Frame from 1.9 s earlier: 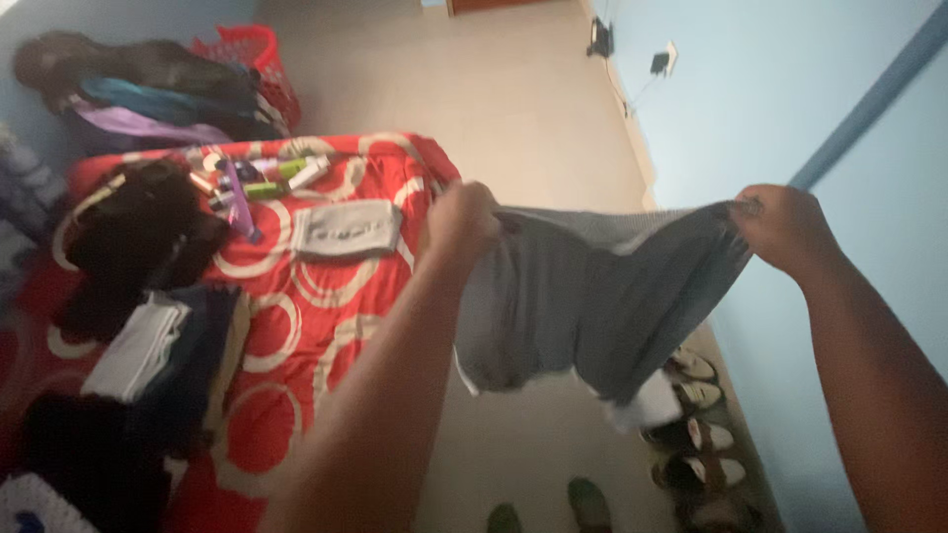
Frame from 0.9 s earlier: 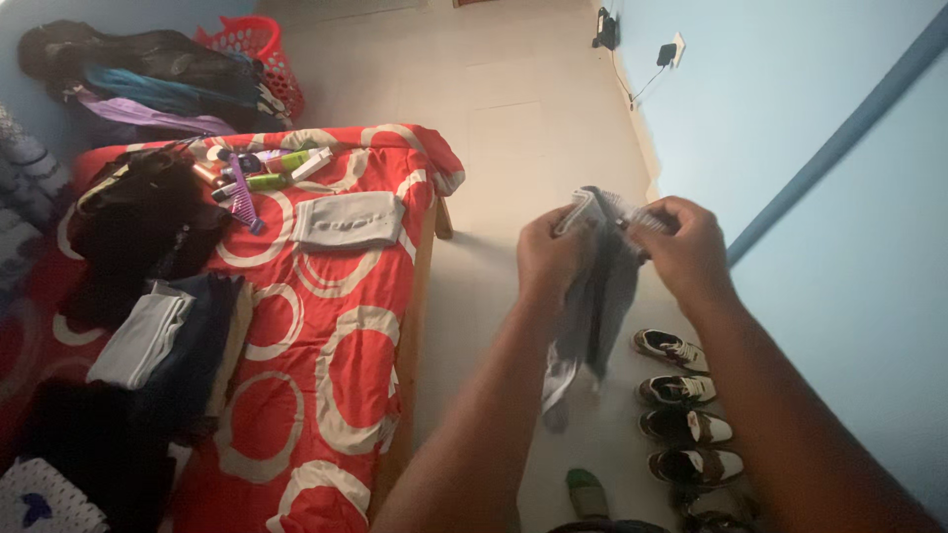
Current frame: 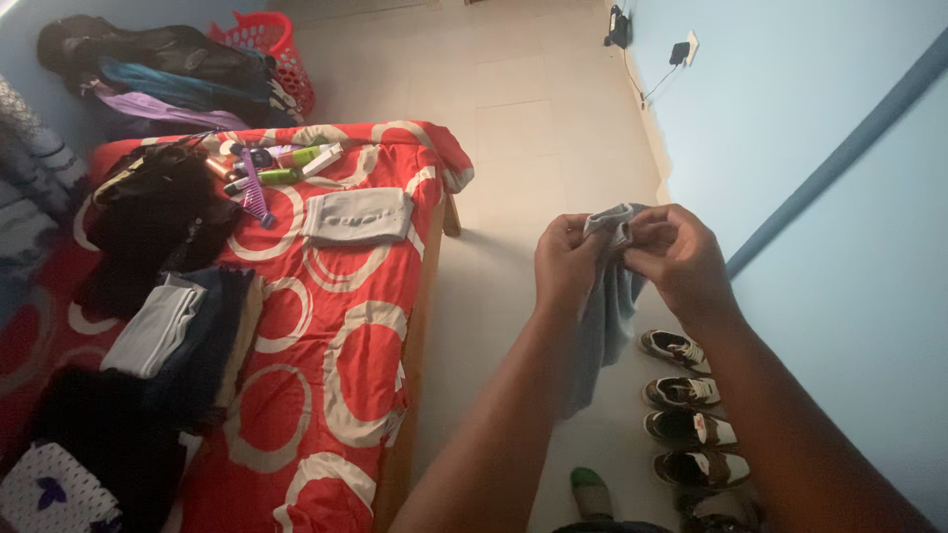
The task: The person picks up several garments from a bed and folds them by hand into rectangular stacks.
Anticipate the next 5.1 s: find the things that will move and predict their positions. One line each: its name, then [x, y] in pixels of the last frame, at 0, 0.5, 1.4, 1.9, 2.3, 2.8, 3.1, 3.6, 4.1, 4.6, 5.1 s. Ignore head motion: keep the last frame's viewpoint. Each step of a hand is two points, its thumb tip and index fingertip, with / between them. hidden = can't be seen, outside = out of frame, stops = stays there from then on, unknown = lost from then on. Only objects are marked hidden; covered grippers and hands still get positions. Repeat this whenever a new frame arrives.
light grey trousers: [607, 296] [615, 300] [609, 311] [608, 314] [600, 313] [580, 303] [577, 302] [581, 303] [586, 315] stops
left hand: [602, 229]/[596, 221] [610, 240]/[619, 231] [605, 235]/[619, 233] [621, 260]/[614, 238] [581, 255]/[593, 239] [560, 258]/[566, 236] [556, 263]/[562, 239] [565, 267]/[570, 241] [533, 271]/[537, 249] [541, 268]/[570, 252] [551, 274]/[576, 252]
right hand: [624, 249]/[633, 226] [633, 248]/[642, 237] [627, 246]/[635, 242] [624, 243]/[631, 237] [614, 243]/[618, 238] [638, 254]/[646, 264] [641, 261]/[650, 262] [635, 265]/[622, 289] [659, 268]/[656, 260] [679, 261]/[673, 251] [672, 270]/[654, 255]

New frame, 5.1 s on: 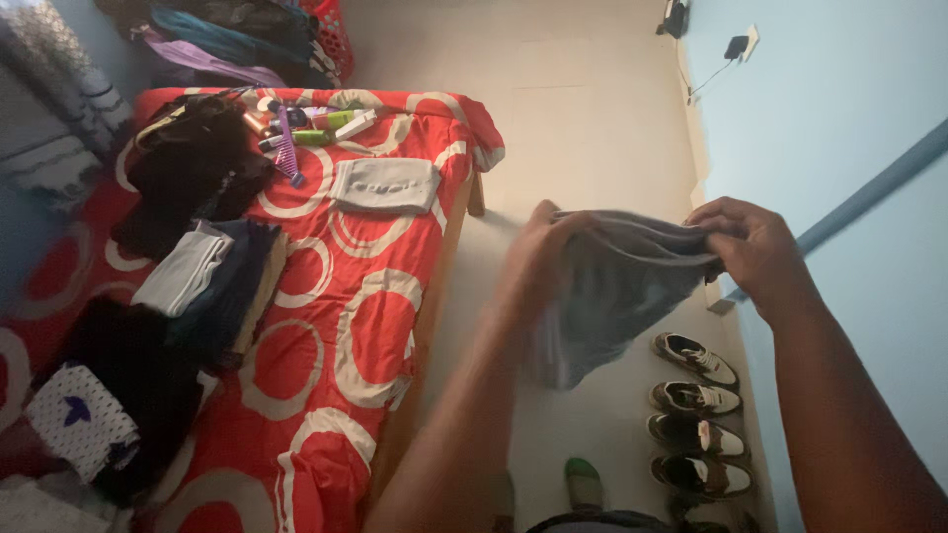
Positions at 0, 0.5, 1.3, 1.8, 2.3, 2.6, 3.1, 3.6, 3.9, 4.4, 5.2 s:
light grey trousers: [610, 289] [624, 282] [616, 281] [606, 292] [620, 311] [618, 317] [596, 297] [608, 311] [600, 309] [592, 310] [584, 298]
left hand: [573, 249]/[601, 225] [572, 222]/[585, 198] [559, 221]/[568, 208] [596, 238]/[596, 221] [632, 260]/[600, 211] [631, 262]/[623, 220] [566, 257]/[575, 225] [605, 263]/[614, 251] [614, 248]/[625, 228] [622, 250]/[623, 229] [599, 232]/[609, 208]
right hand: [707, 243]/[687, 227] [742, 216]/[721, 208] [701, 223]/[701, 224] [655, 273]/[656, 230] [631, 252]/[622, 228] [631, 255]/[632, 227] [674, 258]/[658, 247] [634, 256]/[639, 240] [641, 310]/[628, 305] [628, 340]/[622, 364] [660, 331]/[625, 356]

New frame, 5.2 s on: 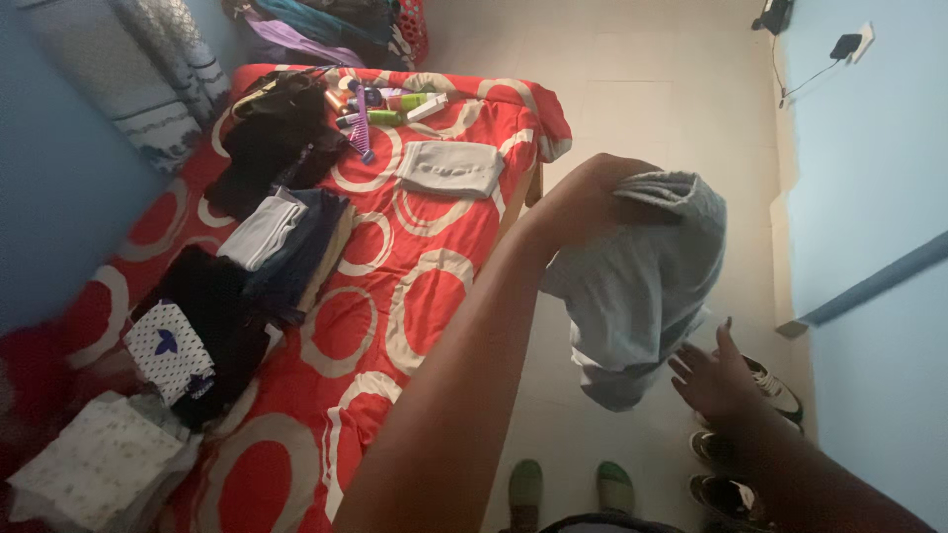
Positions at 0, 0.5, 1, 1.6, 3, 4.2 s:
light grey trousers: [637, 284] [627, 301] [600, 293] [606, 277] [603, 255] [613, 270]
left hand: [660, 213]/[674, 186] [642, 229]/[665, 205] [610, 212]/[630, 189] [628, 201]/[637, 173] [595, 158]/[587, 141] [611, 142]/[589, 112]
right hand: [727, 326]/[684, 350] [700, 317]/[666, 338] [698, 331]/[666, 352] [668, 326]/[641, 329] [722, 293]/[696, 289] [695, 318]/[692, 325]

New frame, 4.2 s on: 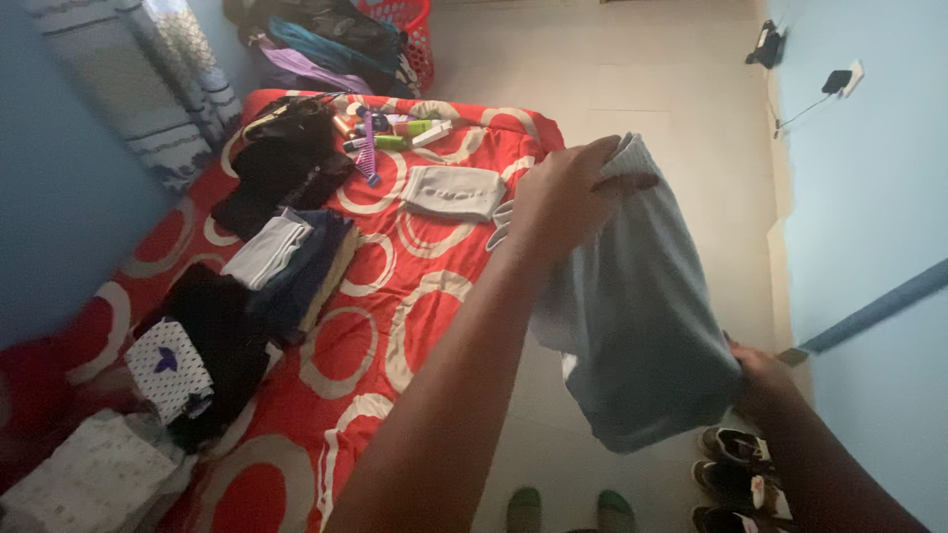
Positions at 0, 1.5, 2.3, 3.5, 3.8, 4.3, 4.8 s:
light grey trousers: [634, 303] [633, 300] [636, 292] [682, 328] [695, 301] [718, 289] [711, 283]
left hand: [641, 178]/[621, 150] [651, 159]/[627, 159] [648, 146]/[638, 150] [634, 281]/[624, 269] [634, 279]/[584, 248] [603, 254]/[586, 246] [640, 262]/[598, 256]
right hand: [714, 360]/[711, 368] [712, 346]/[700, 356] [728, 343]/[699, 343] [806, 261]/[763, 261] [809, 245]/[780, 238] [829, 219]/[805, 217] [814, 205]/[791, 200]

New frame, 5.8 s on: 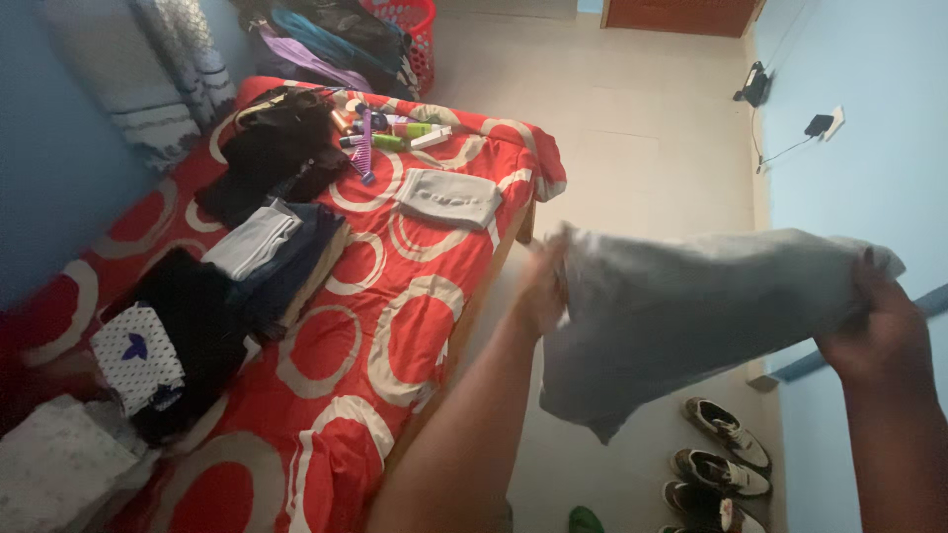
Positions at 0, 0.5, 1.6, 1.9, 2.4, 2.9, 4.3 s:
light grey trousers: [689, 314] [694, 310] [685, 290] [668, 306] [646, 331] [665, 318] [524, 365]
left hand: [568, 246]/[569, 250] [626, 286]/[640, 266] [609, 236]/[605, 212] [597, 292]/[592, 272] [625, 292]/[629, 280] [617, 274]/[602, 272] [496, 342]/[503, 326]
right hand: [846, 266]/[829, 253] [800, 294]/[787, 305] [805, 257]/[799, 248] [749, 298]/[730, 289] [733, 307]/[718, 320] [745, 277]/[720, 276] [619, 350]/[580, 331]

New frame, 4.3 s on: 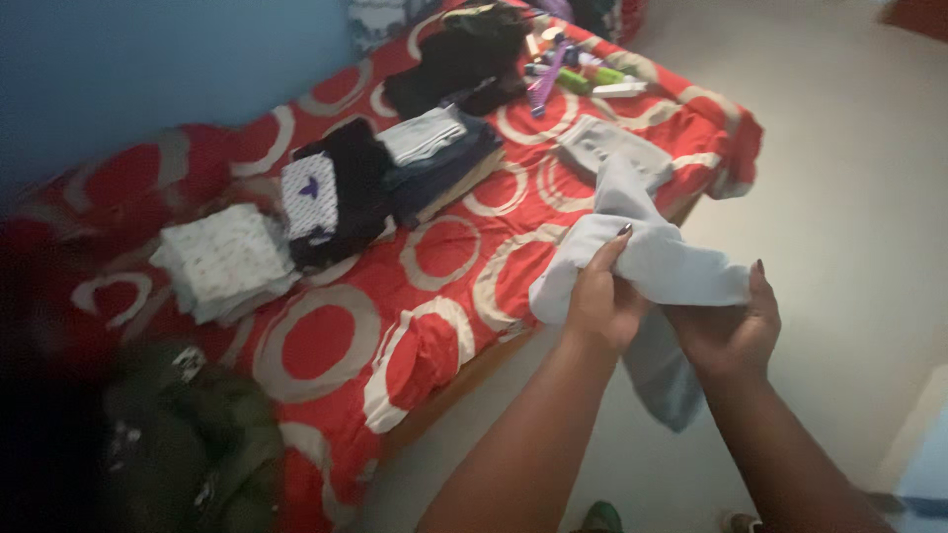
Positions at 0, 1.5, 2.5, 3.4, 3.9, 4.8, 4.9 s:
light grey trousers: [644, 266] [447, 313] [479, 222] [490, 250] [490, 265] [443, 278] [435, 283]
left hand: [623, 236]/[631, 223] [332, 329]/[342, 319] [419, 293]/[415, 302] [416, 318]/[413, 335] [423, 330]/[418, 343] [385, 326]/[400, 329] [379, 332]/[392, 340]
right hand: [763, 264]/[713, 246] [545, 251]/[534, 255] [565, 232]/[563, 237] [556, 257]/[568, 255] [549, 260]/[562, 242] [426, 330]/[410, 308] [425, 332]/[407, 312]

